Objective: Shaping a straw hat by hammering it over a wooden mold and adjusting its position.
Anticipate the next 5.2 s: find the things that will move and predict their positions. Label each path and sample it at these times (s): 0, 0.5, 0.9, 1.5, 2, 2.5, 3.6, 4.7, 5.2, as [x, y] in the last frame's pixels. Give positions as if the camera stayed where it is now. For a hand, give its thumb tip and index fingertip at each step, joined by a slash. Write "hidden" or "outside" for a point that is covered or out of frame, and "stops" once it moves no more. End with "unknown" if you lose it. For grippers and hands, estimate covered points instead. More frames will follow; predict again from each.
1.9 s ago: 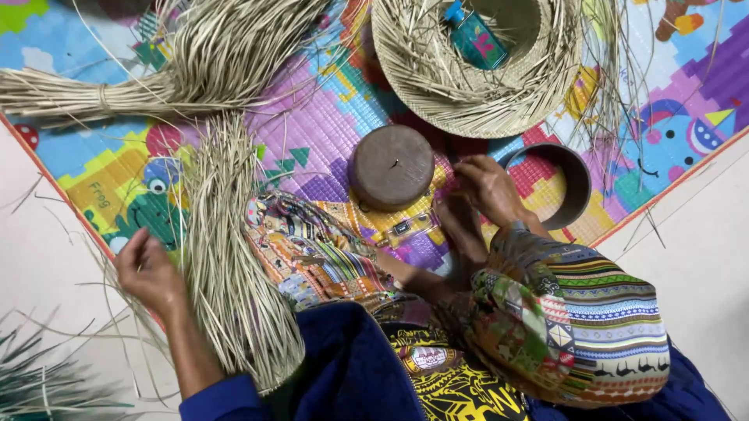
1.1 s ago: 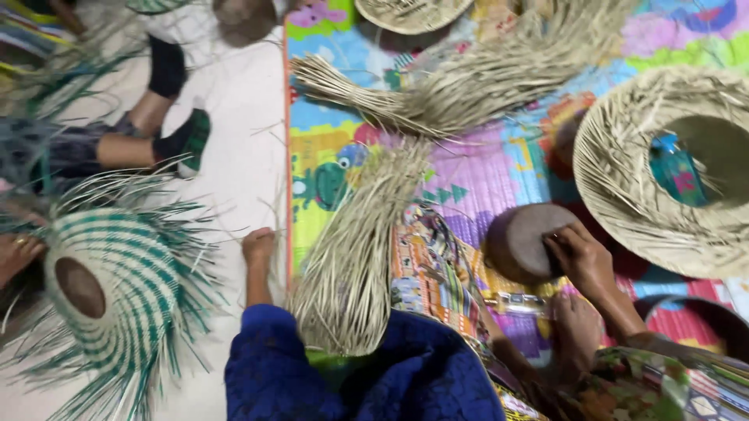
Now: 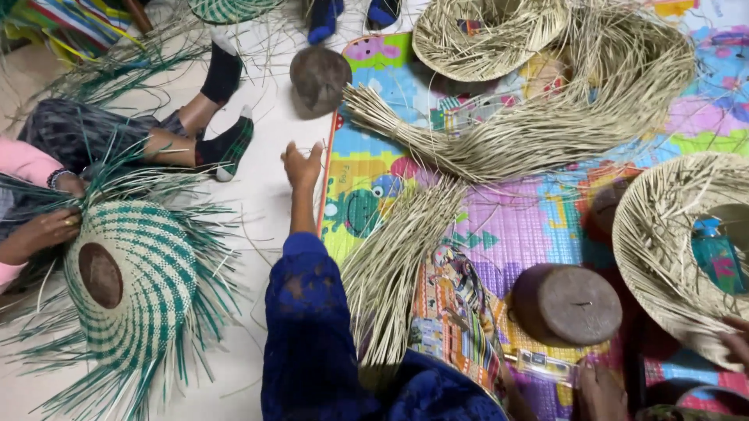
large brown wooden hat mold block: [320, 80] [320, 80] [320, 80] [210, 63] [241, 77] [232, 73] [625, 238] [605, 221] [607, 227]
left hand: [316, 147]/[292, 147] [291, 250]/[274, 242] [286, 250]/[267, 239] [276, 256]/[260, 244] [279, 262]/[262, 249] [284, 264]/[267, 252] unknown
right hand: [615, 357]/[618, 352] [536, 108]/[535, 100] [306, 125]/[316, 133] [286, 97]/[300, 87] [313, 112]/[317, 88] [313, 121]/[286, 76] [722, 170]/[684, 176] [612, 178]/[605, 179] [604, 178]/[599, 177]

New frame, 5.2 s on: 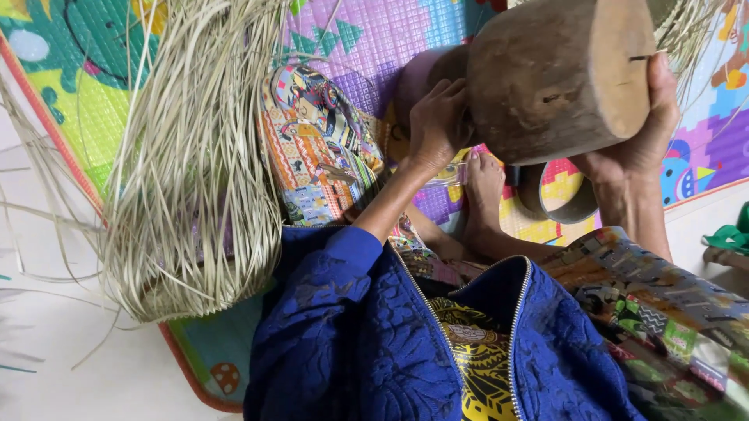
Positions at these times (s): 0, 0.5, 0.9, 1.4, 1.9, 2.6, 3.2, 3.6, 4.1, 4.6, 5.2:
large brown wooden hat mold block: [559, 80] [589, 74] [577, 71] [595, 70] [565, 93] [602, 69] [540, 95] [583, 129] [525, 161] [617, 85] [572, 102]
left hand: [479, 110]/[481, 96] [489, 104]/[490, 85] [484, 104]/[487, 94] [485, 107]/[483, 97] [473, 94]/[480, 93] [479, 102]/[481, 93] [488, 107]/[482, 103] [483, 123]/[498, 107] [484, 100]/[488, 93] [447, 54]/[449, 16] [585, 48]/[564, 32]
right hand: [656, 59]/[610, 30] [671, 71]/[622, 41] [673, 62]/[633, 33] [684, 66]/[645, 43] [656, 78]/[620, 50] [702, 68]/[675, 53] [652, 73]/[603, 66] [671, 130]/[632, 113] [588, 168]/[574, 147] [698, 99]/[670, 80] [651, 112]/[602, 87]

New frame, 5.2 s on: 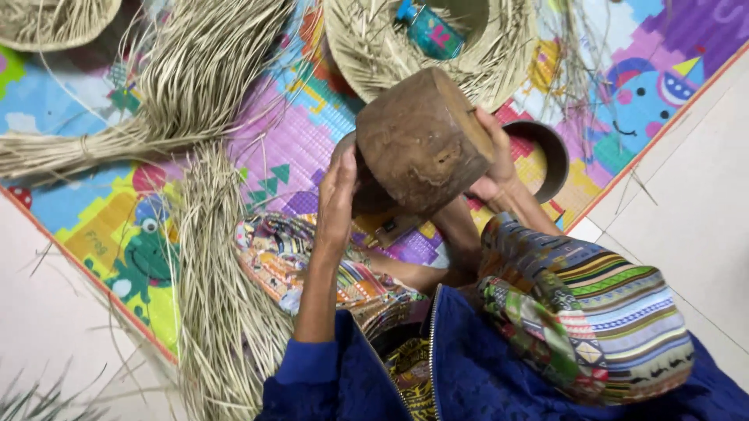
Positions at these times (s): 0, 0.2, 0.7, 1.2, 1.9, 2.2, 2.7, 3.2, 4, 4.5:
large brown wooden hat mold block: [424, 140] [435, 138] [436, 131] [385, 125] [358, 133] [350, 122] [345, 131] [351, 133] [425, 122] [453, 150]
left hand: [347, 157]/[356, 134] [354, 160]/[362, 145] [364, 178]/[362, 165] [360, 178]/[355, 172] [366, 180]/[345, 168] [363, 179]/[347, 170] [359, 181]/[344, 171] [361, 182]/[346, 172] [359, 176]/[356, 170] [357, 176]/[350, 171]
right hand: [478, 111]/[440, 113] [492, 123]/[455, 127] [500, 115]/[463, 117] [387, 163]/[379, 80] [355, 176]/[333, 101] [353, 174]/[329, 91] [348, 181]/[321, 106] [351, 181]/[330, 110] [473, 105]/[452, 70] [517, 137]/[493, 135]

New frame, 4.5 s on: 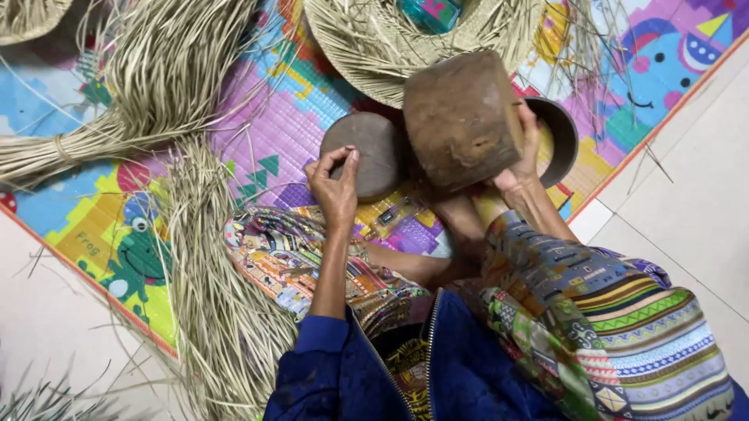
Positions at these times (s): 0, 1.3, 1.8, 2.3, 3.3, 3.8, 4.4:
large brown wooden hat mold block: [462, 120] [539, 137] [636, 132] [622, 123] [563, 128] [604, 87] [423, 124]
left hand: [358, 155]/[351, 150] [365, 157]/[362, 154] [370, 164]/[368, 160] [373, 165]/[371, 160] [375, 159]/[371, 151] [371, 157]/[366, 156] [376, 160]/[371, 158]
right hand: [535, 104]/[507, 102] [548, 147]/[541, 131] [530, 185]/[531, 177] [693, 128]/[639, 108] [617, 127]/[604, 107] [497, 167]/[494, 151] [463, 91]/[422, 84]

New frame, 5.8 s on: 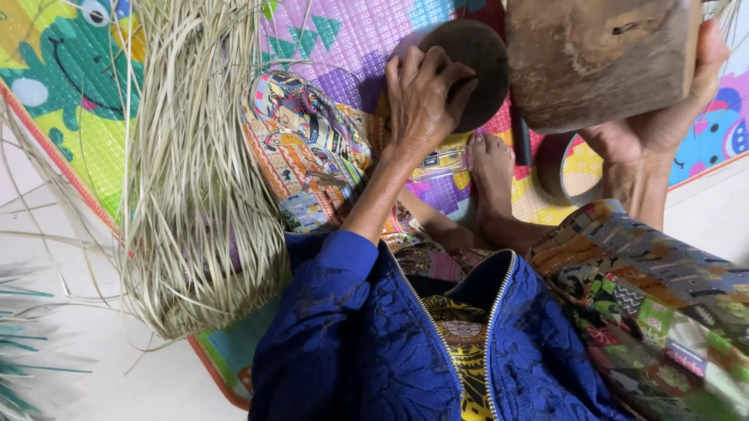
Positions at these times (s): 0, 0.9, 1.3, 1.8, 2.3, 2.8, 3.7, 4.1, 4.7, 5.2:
large brown wooden hat mold block: [602, 56] [568, 55] [583, 54] [596, 52] [602, 50] [591, 46] [592, 43] [590, 42] [559, 40] [593, 41]
left hand: [474, 82]/[468, 73] [466, 76]/[469, 69] [474, 72]/[470, 67] [474, 73]/[472, 70] [474, 72]/[471, 69] [472, 70]/[467, 68] [469, 71]/[463, 68] [465, 74]/[462, 66] [463, 84]/[464, 54] [464, 77]/[463, 60]
right hand: [704, 29]/outside [675, 38]/outside [688, 33]/outside [706, 25]/outside [713, 28]/outside [704, 20]/outside [709, 4]/outside [718, 1]/outside [685, 12]/outside [719, 0]/outside

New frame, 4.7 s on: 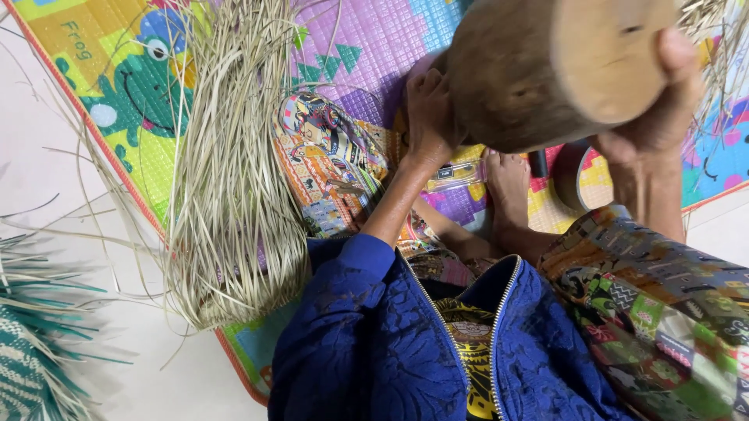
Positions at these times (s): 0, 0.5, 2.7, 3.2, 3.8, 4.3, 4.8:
large brown wooden hat mold block: [556, 66] [585, 67] [135, 142] [151, 95] [150, 88] stops
black-handled knife: [537, 164] [537, 164] [537, 164] [536, 177] [518, 138] [484, 140] [496, 91]
left hand: [473, 106]/[473, 78] [474, 98]/[471, 84] [109, 152]/[106, 152] [134, 90]/[114, 102] [476, 151]/[480, 140] [487, 139]/[482, 136] [495, 139]/[490, 141]
right hand: [671, 40]/outside [700, 30]/outside [669, 211]/[660, 174] [552, 201]/[578, 174] [564, 198]/[589, 147] [543, 164]/[530, 131] [556, 148]/[555, 116]

